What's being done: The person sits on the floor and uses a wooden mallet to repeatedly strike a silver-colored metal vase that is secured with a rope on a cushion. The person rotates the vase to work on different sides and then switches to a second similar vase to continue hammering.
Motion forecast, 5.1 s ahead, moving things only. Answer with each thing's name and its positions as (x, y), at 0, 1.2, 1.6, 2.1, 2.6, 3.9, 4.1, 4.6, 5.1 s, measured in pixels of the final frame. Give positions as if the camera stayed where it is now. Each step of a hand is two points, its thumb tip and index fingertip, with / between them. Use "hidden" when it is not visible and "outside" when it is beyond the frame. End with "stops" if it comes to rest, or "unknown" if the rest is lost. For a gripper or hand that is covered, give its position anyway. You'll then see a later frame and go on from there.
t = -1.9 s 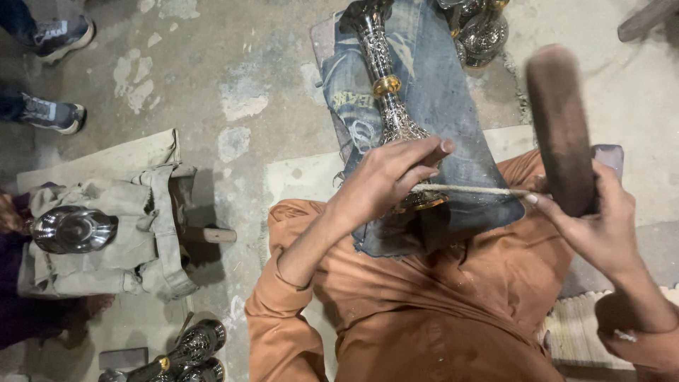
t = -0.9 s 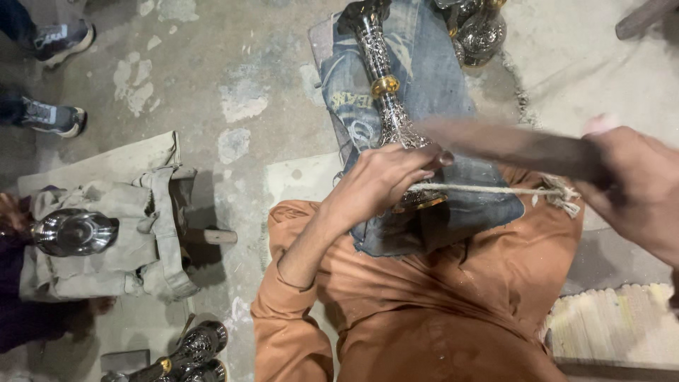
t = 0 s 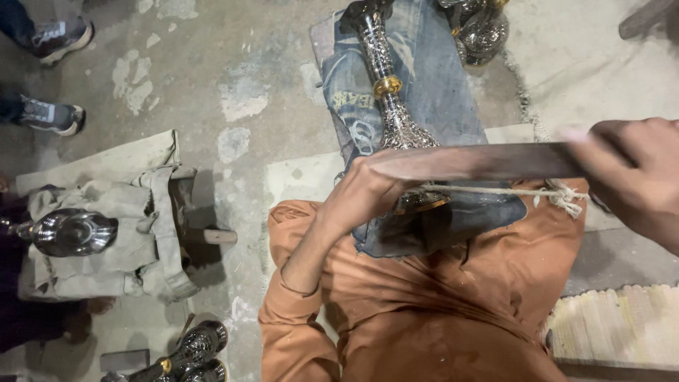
dark wooden mallet: (499, 162) (558, 161) (575, 92) (536, 76) (511, 59) (520, 172) stops
engraved silver vase with gold ring: (395, 110) (395, 110) (395, 110) (395, 110) (395, 110) (395, 110) (395, 110) (528, 121) (573, 82)
knotted white rope: (477, 191) (457, 196) (473, 175) (473, 157) (466, 158) (446, 235) stops
small metal chisel: hidden (344, 225) (376, 267) (379, 205) (389, 198) hidden hidden (267, 315) hidden
left hand: (410, 178)/(422, 160) (359, 223)/(351, 210) (388, 281)/(379, 257) (390, 216)/(380, 187) (392, 216)/(383, 196) (399, 310)/(396, 298) (375, 286)/(373, 274) (263, 300)/(254, 295) (148, 349)/outside
right hand: (581, 177)/(563, 130) (549, 212)/(557, 186) (593, 148)/(614, 127) (582, 109)/(593, 83) (560, 99)/(571, 75) (521, 131)/(518, 104) (418, 121)/(420, 78) (522, 104)/(545, 73) (567, 102)/(585, 93)

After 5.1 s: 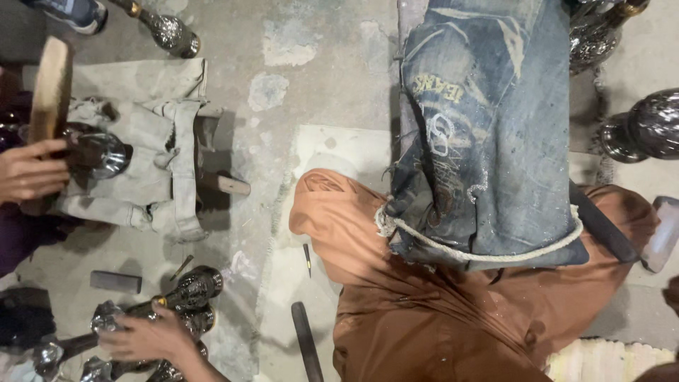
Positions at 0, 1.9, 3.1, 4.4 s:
engraved silver vase with gold ring: (660, 123) (636, 75) stops
crackle-patterned silver vase with gold ring: (173, 299) (278, 227) (477, 125) (487, 142)
knotted white rope: (488, 258) (488, 258) (488, 258) (474, 224)
left hand: (144, 284)/(92, 309) (169, 232)/(127, 218) (408, 257)/(421, 246) (422, 302)/(424, 292)
right hand: (640, 141)/(661, 136) (565, 153)/(582, 99) (466, 173)/(449, 165) (558, 216)/(577, 192)

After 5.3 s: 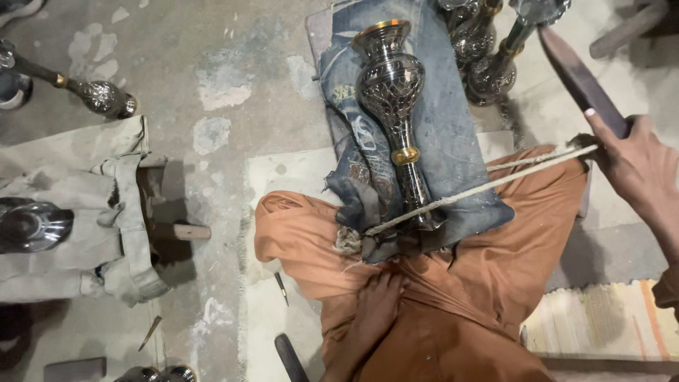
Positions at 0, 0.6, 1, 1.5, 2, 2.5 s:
dark wooden mallet: (585, 87) (602, 150) (609, 177) (618, 162) (611, 191) (542, 143)
knotted white rope: (477, 190) (486, 202) (489, 223) (477, 233) (468, 240) (455, 242)
small metal chisel: hidden hidden hidden hidden (353, 196) (362, 140)
left hand: (402, 288)/(402, 273) (406, 257)/(418, 233) (412, 238)/(410, 230) (408, 259)/(397, 250) (356, 201)/(358, 180) (383, 147)/(365, 131)
right hand: (590, 153)/(586, 113) (580, 195)/(611, 171) (581, 216)/(624, 199) (590, 227)/(618, 216) (577, 223)/(579, 221) (539, 223)/(554, 193)

